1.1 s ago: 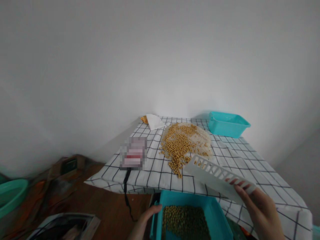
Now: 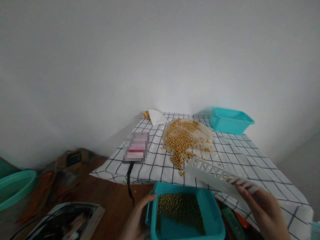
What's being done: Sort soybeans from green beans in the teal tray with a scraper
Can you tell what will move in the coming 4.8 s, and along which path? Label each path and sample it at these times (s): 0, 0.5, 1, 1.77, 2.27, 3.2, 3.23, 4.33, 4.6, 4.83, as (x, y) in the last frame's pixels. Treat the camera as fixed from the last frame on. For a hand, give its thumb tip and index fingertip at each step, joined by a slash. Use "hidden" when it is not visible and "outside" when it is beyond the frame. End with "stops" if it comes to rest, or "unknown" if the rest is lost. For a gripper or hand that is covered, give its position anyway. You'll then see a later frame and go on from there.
white slotted plastic scraper: (220, 178) (221, 181) (217, 180) (215, 179) (211, 173) (229, 180) (230, 180) (244, 179) (268, 183) (265, 181)
teal tray with green beans and soybeans: (185, 213) (186, 213) (187, 215) (188, 215) (187, 215) (185, 214) (185, 214) (186, 216) (193, 218) (210, 220)
right hand: (235, 188)/(228, 186) (236, 191)/(229, 189) (231, 189)/(225, 188) (227, 187)/(221, 184) (223, 182)/(218, 179) (243, 193)/(238, 192) (243, 192)/(238, 191) (261, 193)/(258, 197) (284, 197)/(282, 194) (281, 194)/(275, 188)

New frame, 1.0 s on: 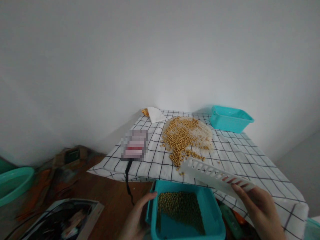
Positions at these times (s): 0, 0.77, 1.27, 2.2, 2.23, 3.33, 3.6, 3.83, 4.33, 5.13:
white slotted plastic scraper: (216, 178) (214, 177) (210, 171) (228, 178) (229, 177) (244, 177) (267, 180) (264, 178) (259, 183) (221, 166)
teal tray with green beans and soybeans: (186, 211) (187, 212) (186, 212) (184, 211) (184, 211) (185, 213) (191, 215) (209, 217) (204, 216) (191, 212)
right hand: (231, 186)/(225, 185) (227, 185)/(220, 182) (223, 180)/(217, 177) (242, 190)/(237, 190) (243, 189)/(237, 189) (260, 191)/(257, 195) (282, 195)/(280, 191) (280, 192)/(274, 185) (280, 196)/(273, 191) (232, 172)/(229, 169)

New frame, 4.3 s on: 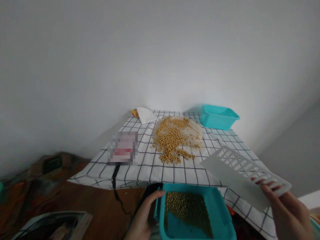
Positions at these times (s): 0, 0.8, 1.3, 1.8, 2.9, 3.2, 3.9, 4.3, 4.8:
white slotted plastic scraper: (244, 177) (210, 163) (228, 175) (233, 179) (220, 177) (213, 175) (234, 177) (230, 178) (222, 180)
teal tray with green beans and soybeans: (195, 214) (182, 211) (183, 212) (184, 213) (183, 213) (179, 211) (180, 212) (183, 214) (180, 213)
left hand: (165, 190)/(166, 192) (152, 194)/(155, 196) (151, 195)/(154, 198) (152, 196)/(155, 196) (152, 198)/(154, 198) (149, 195)/(149, 199) (150, 197)/(150, 200) (151, 197)/(153, 198) (152, 196)/(151, 198)
right hand: (261, 187)/(256, 182) (220, 168)/(217, 166) (241, 179)/(240, 178) (245, 180)/(244, 179) (231, 177)/(228, 175) (226, 174)/(223, 173) (249, 177)/(252, 178) (241, 176)/(241, 174) (237, 178)/(235, 179)

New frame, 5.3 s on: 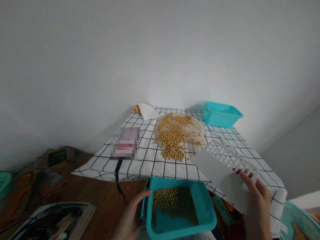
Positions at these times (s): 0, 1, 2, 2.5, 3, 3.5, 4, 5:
white slotted plastic scraper: (226, 173) (222, 169) (217, 175) (217, 175) (205, 172) (221, 173) (215, 170) (219, 168)
right hand: (239, 172)/(239, 172) (235, 168)/(234, 170) (230, 171)/(228, 173) (230, 172)/(227, 172) (220, 170)/(217, 170) (233, 171)/(232, 171) (228, 167)/(226, 168) (231, 166)/(229, 166)

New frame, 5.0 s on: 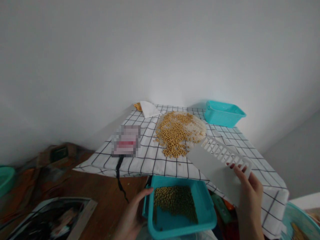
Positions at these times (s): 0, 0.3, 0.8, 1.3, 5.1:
white slotted plastic scraper: (221, 167) (218, 167) (211, 167) (204, 169) (196, 124)
left hand: (154, 187)/(153, 190) (153, 189)/(153, 191) (152, 188)/(153, 191) (150, 186)/(150, 188) (147, 166)/(153, 168)
right hand: (233, 165)/(231, 165) (231, 166)/(229, 165) (225, 166)/(223, 167) (219, 167)/(216, 168) (206, 121)/(205, 121)

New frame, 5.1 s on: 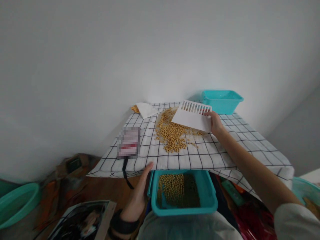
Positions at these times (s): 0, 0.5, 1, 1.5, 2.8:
white slotted plastic scraper: (193, 116) (190, 125) (189, 129) (190, 128) (211, 110)
right hand: (203, 111)/(201, 112) (199, 120)/(196, 117) (198, 122)/(196, 120) (199, 117)/(198, 118) (222, 106)/(220, 107)

